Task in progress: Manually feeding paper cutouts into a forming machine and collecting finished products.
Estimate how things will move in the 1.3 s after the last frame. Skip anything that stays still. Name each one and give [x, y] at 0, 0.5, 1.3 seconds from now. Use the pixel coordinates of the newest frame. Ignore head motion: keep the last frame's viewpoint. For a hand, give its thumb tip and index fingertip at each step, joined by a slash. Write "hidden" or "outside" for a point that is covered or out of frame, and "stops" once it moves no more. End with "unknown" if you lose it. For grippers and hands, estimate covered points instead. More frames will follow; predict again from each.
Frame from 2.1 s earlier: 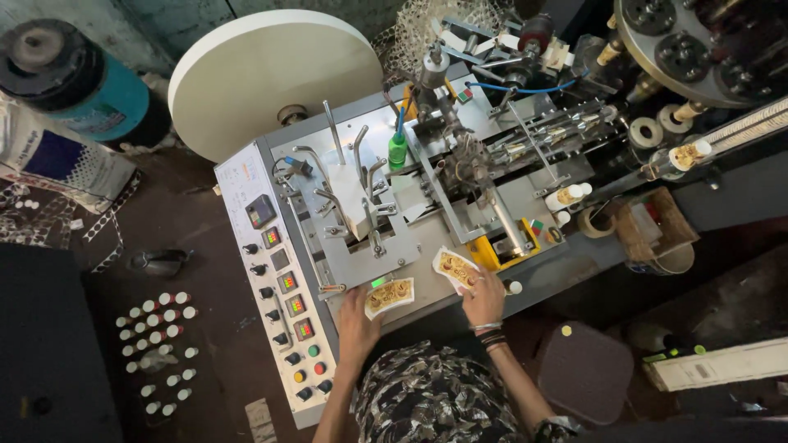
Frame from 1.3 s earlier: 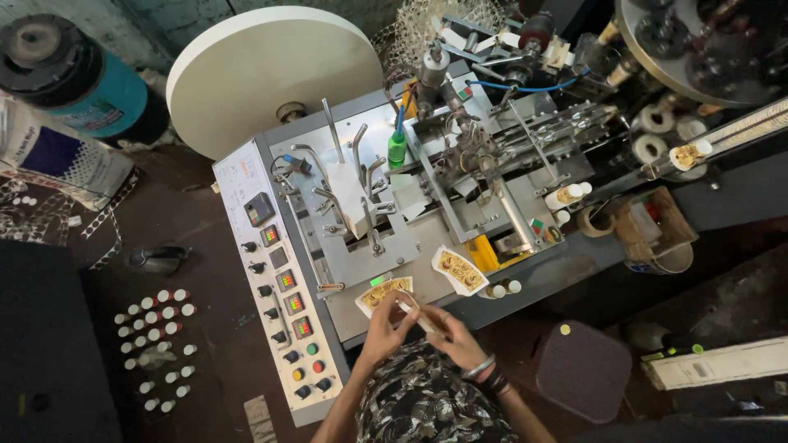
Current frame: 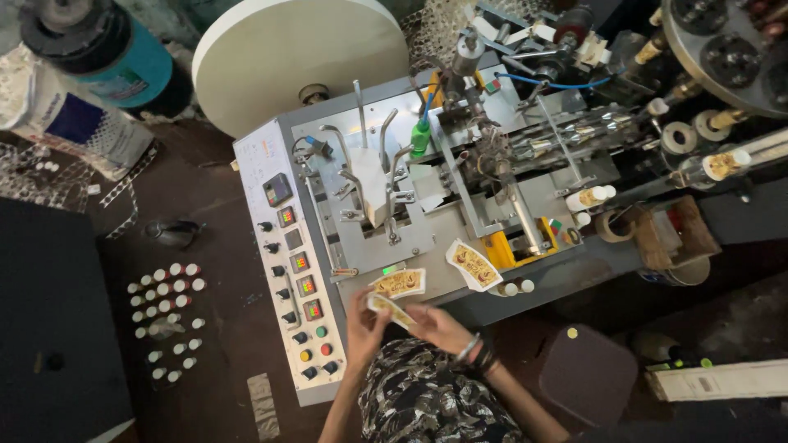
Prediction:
small bunch of printed paper cutouts: [392, 310] [416, 316] [408, 315]
left hand: [384, 309]/[367, 290] [400, 298]/[400, 280] [411, 317]/[399, 292]
right hand: [414, 323]/[417, 298] [432, 348]/[426, 310] [419, 340]/[420, 318]

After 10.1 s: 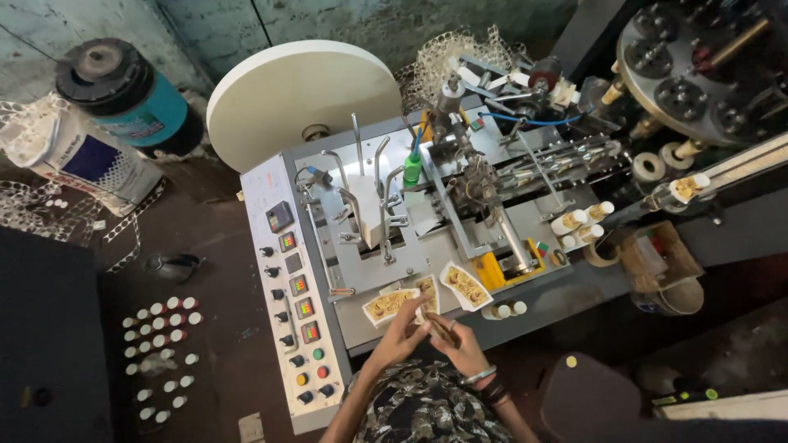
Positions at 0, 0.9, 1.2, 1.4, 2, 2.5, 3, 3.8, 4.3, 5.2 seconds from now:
small bunch of printed paper cutouts: [437, 327] [388, 306] hidden hidden hidden hidden hidden hidden hidden hidden
small bunch of printed paper cutouts: hidden hidden hidden hidden hidden [469, 278] [419, 319] [418, 328] [400, 330] hidden
left hand: [429, 326]/[426, 294] [386, 328]/[367, 302] [383, 327]/[367, 299] [383, 327]/[367, 301] [382, 325]/[360, 302] [384, 324]/[367, 302] [432, 327]/[412, 283] [417, 326]/[413, 307] [396, 321]/[392, 312] [387, 328]/[368, 300]
right hand: [433, 337]/[433, 313] [410, 320]/[403, 289] [415, 331]/[432, 289] [432, 332]/[433, 315] [482, 301]/[476, 295] [471, 301]/[480, 284] [438, 336]/[438, 314] [424, 351]/[421, 328] [411, 345]/[414, 330] [441, 353]/[451, 343]

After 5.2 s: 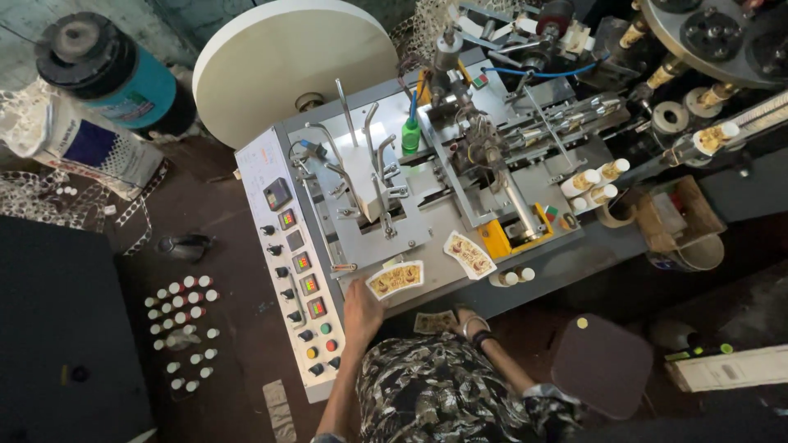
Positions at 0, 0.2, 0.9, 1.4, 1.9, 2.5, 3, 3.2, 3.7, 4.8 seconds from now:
loose printed paper cutout: [435, 322] [435, 322] [435, 322] [445, 311] [458, 296] [463, 247] hidden hidden hidden hidden
small bunch of printed paper cutouts: hidden hidden hidden hidden hidden hidden [470, 247] [456, 260] [433, 299] [413, 304]
left hand: [388, 304]/[366, 277] [383, 305]/[359, 278] [380, 309]/[357, 289] [379, 311]/[360, 291] [400, 301]/[393, 287] [390, 316]/[382, 303] [397, 305]/[394, 293] [418, 293]/[415, 281] [431, 295]/[423, 260] [414, 296]/[401, 279]
right hand: [445, 322]/[455, 312] [439, 320]/[438, 307] [448, 323]/[442, 314] [448, 324]/[442, 316] [472, 290]/[462, 286] [458, 257]/[459, 242] [466, 264]/[482, 247] [462, 274]/[469, 259] [439, 340]/[440, 295] [426, 324]/[428, 310]

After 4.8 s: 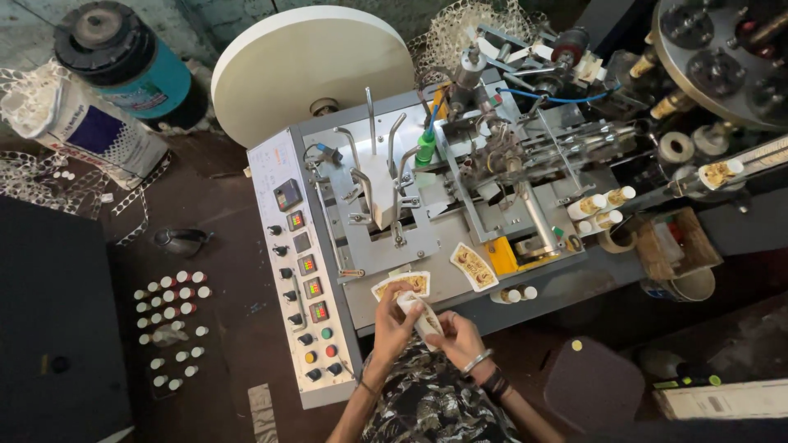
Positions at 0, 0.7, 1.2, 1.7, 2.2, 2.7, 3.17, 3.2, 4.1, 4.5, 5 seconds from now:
stack of printed paper cutouts: [474, 267] [474, 267] [474, 267] [474, 267] [471, 275] [447, 308] [432, 318] [431, 318] [419, 308] [423, 316] [424, 317]
small bunch of printed paper cutouts: [420, 315] [355, 315] [406, 309] [402, 288] hidden hidden hidden hidden hidden hidden hidden
left hand: [423, 306]/[411, 289] [341, 308]/[320, 293] [407, 300]/[400, 287] [393, 308]/[372, 282] [402, 309]/[386, 286] [451, 321]/[443, 278] [434, 322]/[426, 314] [432, 322]/[424, 316] [409, 325]/[396, 293] [397, 312]/[406, 306] [405, 317]/[412, 315]
right hand: [430, 337]/[432, 323] [417, 305]/[415, 269] [418, 324]/[422, 309] [427, 296]/[440, 263] [470, 300]/[485, 283] [451, 335]/[450, 303] [437, 346]/[433, 311] [435, 348]/[431, 313] [434, 321]/[436, 289] [439, 324]/[438, 298] [444, 320]/[442, 300]

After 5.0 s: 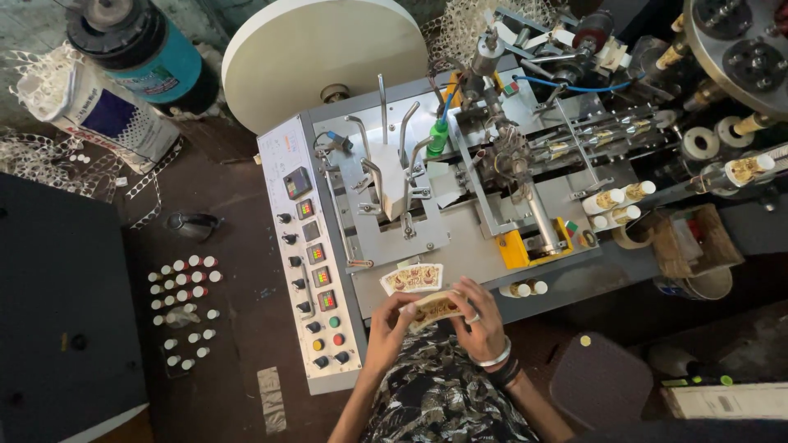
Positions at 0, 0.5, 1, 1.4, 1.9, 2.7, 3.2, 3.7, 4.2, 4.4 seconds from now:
thick stack of printed paper cutouts: [412, 278] [412, 278] [412, 278] [412, 278] [415, 284] [423, 294] [461, 283] [468, 275] [465, 269] [472, 264]
left hand: [415, 309]/[421, 306] [409, 307]/[414, 309] [415, 308]/[422, 311] [416, 308]/[418, 309] [413, 300]/[387, 265] [417, 323]/[405, 276] [443, 301]/[444, 262] [468, 286]/[457, 254] [473, 283]/[457, 246] [473, 281]/[458, 249]
right hand: [453, 311]/[452, 292] [454, 310]/[453, 295] [455, 312]/[457, 298] [451, 314]/[457, 296] [432, 293]/[430, 261] [433, 325]/[425, 273] [471, 304]/[479, 265] [492, 291]/[526, 243] [466, 287]/[491, 242] [481, 280]/[508, 232]

